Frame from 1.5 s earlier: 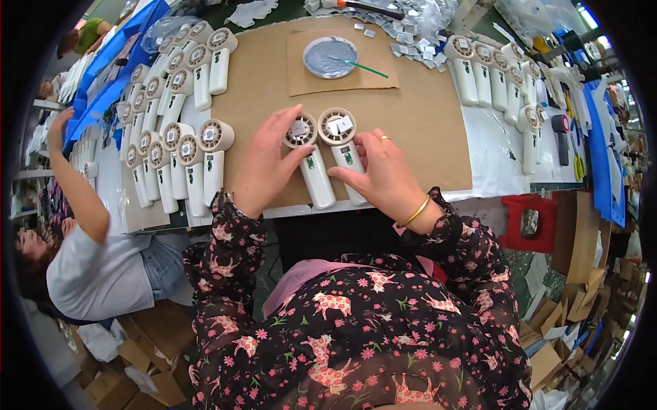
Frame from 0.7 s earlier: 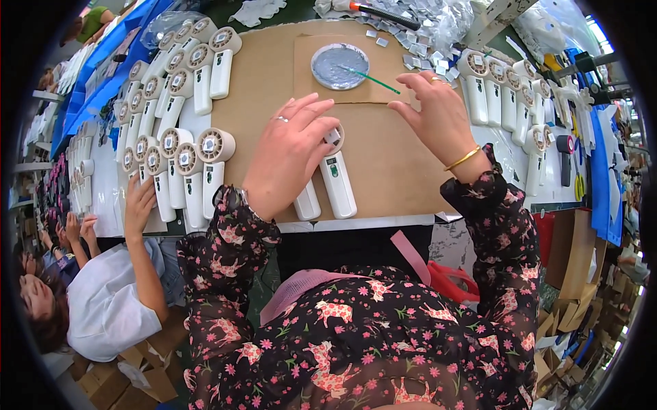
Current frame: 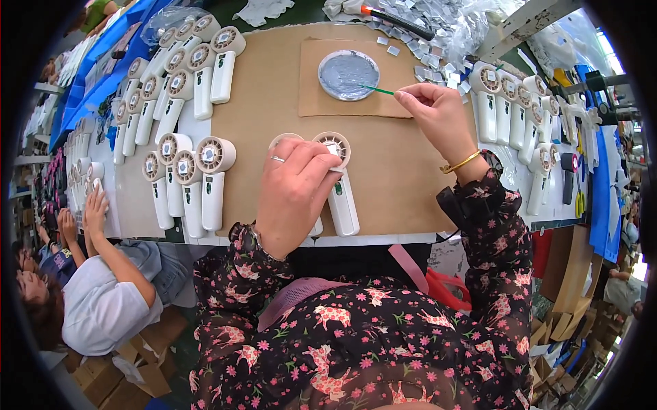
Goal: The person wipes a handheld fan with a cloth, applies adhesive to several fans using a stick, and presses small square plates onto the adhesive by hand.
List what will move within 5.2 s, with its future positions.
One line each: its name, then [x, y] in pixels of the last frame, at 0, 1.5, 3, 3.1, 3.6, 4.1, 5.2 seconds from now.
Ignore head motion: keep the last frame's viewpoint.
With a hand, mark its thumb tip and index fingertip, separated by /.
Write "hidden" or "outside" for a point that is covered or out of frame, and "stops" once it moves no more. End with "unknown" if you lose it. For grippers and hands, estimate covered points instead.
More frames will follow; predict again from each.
green applicator stick: [377, 89] [388, 65] [392, 66] [397, 72] [364, 149] [349, 166] [360, 163]
right hand: [397, 93]/[398, 95] [425, 77]/[415, 76] [434, 81]/[422, 76] [440, 90]/[426, 84] [408, 159]/[405, 153] [393, 186]/[379, 176] [396, 177]/[390, 171]

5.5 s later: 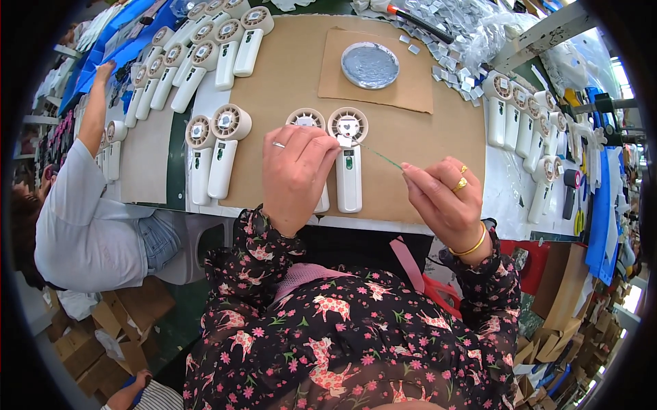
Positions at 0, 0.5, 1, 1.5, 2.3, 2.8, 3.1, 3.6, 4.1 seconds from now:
green applicator stick: [384, 158] [371, 158] [393, 145] [410, 88] [394, 86] [406, 82] [412, 63] [371, 97] [338, 130]
left hand: [336, 150]/[333, 144] [334, 145]/[330, 141] [331, 147]/[328, 138] [308, 140]/[303, 125] [312, 149]/[315, 136] [309, 154]/[317, 139] [306, 155]/[317, 139] [307, 156]/[311, 141] [305, 156]/[307, 143]
right hand: [411, 175]/[409, 167] [413, 190]/[402, 176] [423, 167]/[418, 158] [434, 100]/[432, 98] [416, 90]/[412, 94] [433, 91]/[426, 93] [444, 81]/[434, 81] [423, 111]/[408, 113] [378, 138]/[377, 134]

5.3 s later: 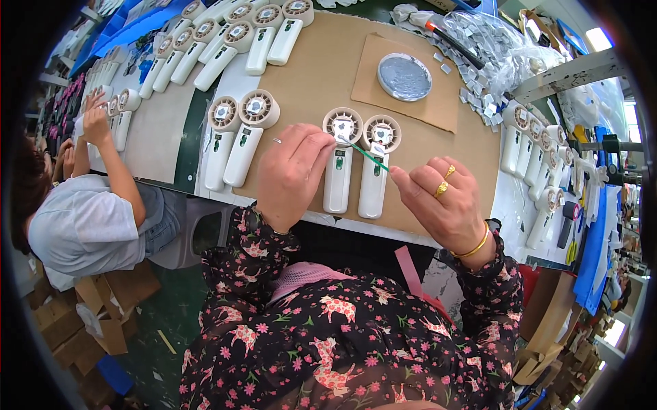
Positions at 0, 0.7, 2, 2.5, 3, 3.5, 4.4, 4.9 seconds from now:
green applicator stick: [368, 155] hidden [425, 104] stops
small square metal plate: [446, 69] [446, 69] hidden [386, 131] [380, 133] stops
small square metal plate: [438, 56] [438, 56] [438, 56] [438, 56] [438, 56] [438, 56] [429, 61] [422, 64]
left hand: [329, 146]/[329, 139] [327, 148]/[325, 140] [315, 183]/[305, 175] [379, 216]/[386, 184] [379, 221]/[384, 188] [379, 219]/[384, 190] [337, 197]/[332, 173] [351, 208]/[344, 174]
right hand: [409, 182]/[398, 171] [425, 157]/[425, 145] [450, 69]/[452, 66] [389, 127]/[390, 124] [384, 131]/[385, 127] [381, 128]/[398, 125] [435, 60]/[437, 57] [426, 64]/[428, 60]

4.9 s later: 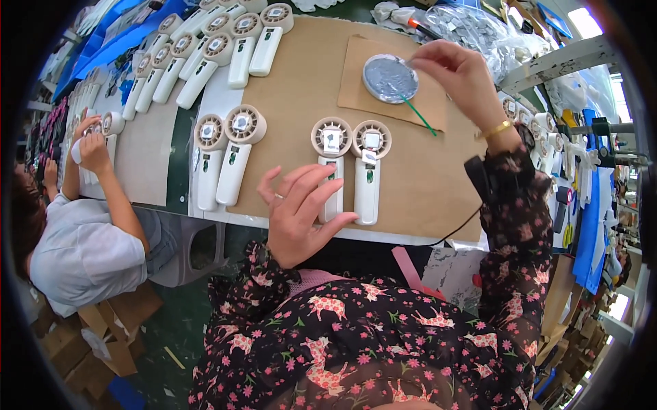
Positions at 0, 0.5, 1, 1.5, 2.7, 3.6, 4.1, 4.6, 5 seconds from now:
small square metal plate: [410, 64] [336, 132] [338, 132] [337, 130] [333, 129] [333, 129] hidden hidden hidden
left hand: [348, 214]/[338, 181] [354, 211]/[346, 182] [352, 206]/[346, 184] [351, 203]/[344, 180] [380, 215]/[372, 189] [379, 215]/[375, 187] [349, 197]/[339, 176] [349, 198]/[338, 176] [350, 176]/[308, 123]
right hand: [414, 63]/[416, 58] [339, 125]/[343, 118] [339, 126]/[347, 119] [344, 125]/[358, 116] [381, 140]/[379, 131] [377, 147]/[372, 133] [343, 143]/[347, 133] [344, 137]/[339, 128] [350, 140]/[344, 114]

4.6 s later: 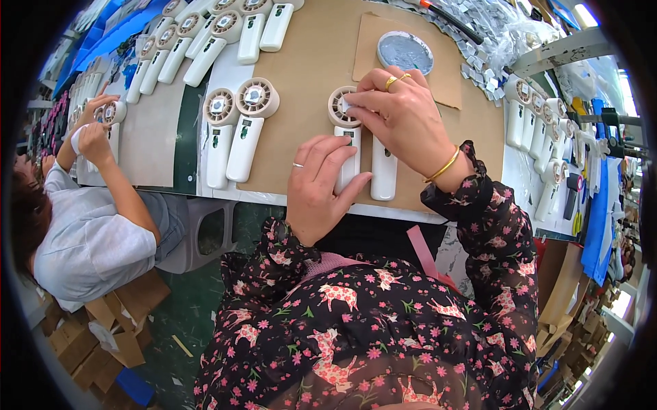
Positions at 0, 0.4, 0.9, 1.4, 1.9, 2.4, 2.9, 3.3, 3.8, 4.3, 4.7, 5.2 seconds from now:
white handheld fan: [347, 138] [348, 138] [373, 209] [383, 257] [389, 265] [404, 279] [386, 242] [292, 123] [307, 133] stops
white handheld fan: [385, 149] [385, 149] [385, 149] [385, 149] [385, 149] [385, 149] [385, 149] [385, 149] [385, 149] [388, 184] [391, 232] [391, 232]
left hand: [363, 175]/[352, 151] [363, 152]/[319, 98] [375, 220]/[330, 163] [398, 277]/[398, 201] [402, 284]/[401, 203] [411, 285]/[413, 214] [383, 233]/[372, 165] [304, 108]/[261, 73] [361, 108]/[328, 53] [391, 166]/[373, 95] [385, 227]/[381, 162] [401, 241]/[384, 174]
right hand: [358, 111]/[352, 102] [364, 113]/[358, 87] [370, 204]/[382, 137] [374, 262]/[381, 204] [377, 264]/[388, 208] [389, 268]/[406, 216] [395, 215]/[393, 179] [407, 203]/[402, 184] [412, 195]/[404, 181] [418, 182]/[422, 152] [378, 220]/[379, 176] [379, 229]/[385, 182]

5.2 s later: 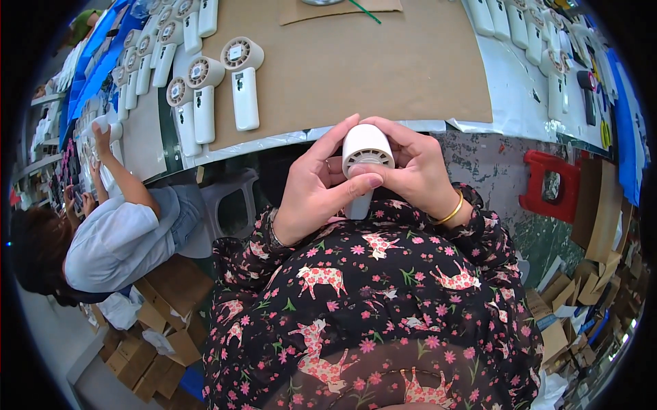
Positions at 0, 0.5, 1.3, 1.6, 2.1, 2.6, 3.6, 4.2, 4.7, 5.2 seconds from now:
white handheld fan: [243, 82] [243, 82] [243, 82] [253, 95] [259, 96] stops
white handheld fan: [364, 171] [318, 95] [317, 98] [317, 98] [324, 99] [328, 101] [330, 100] [335, 96] [340, 93] [340, 90]
green applicator stick: [360, 7] [360, 7] [370, 17] [366, 11] [371, 1] [375, 5] [372, 12] outside outside [373, 27]
left hand: [380, 181]/[353, 114] [340, 108]/[284, 60] [271, 120]/[226, 98] [269, 121]/[241, 96] [338, 155]/[344, 110] [338, 163]/[343, 115] [342, 161]/[343, 116] unknown
right hand: [356, 173]/[355, 121] [376, 61]/[370, 45] [389, 37]/[401, 34] [390, 32]/[402, 31] [397, 4]/[402, 7] [397, 7]/[402, 12] [395, 14]/[394, 21] [416, 5]/[413, 7] outside [431, 37]/[421, 41]

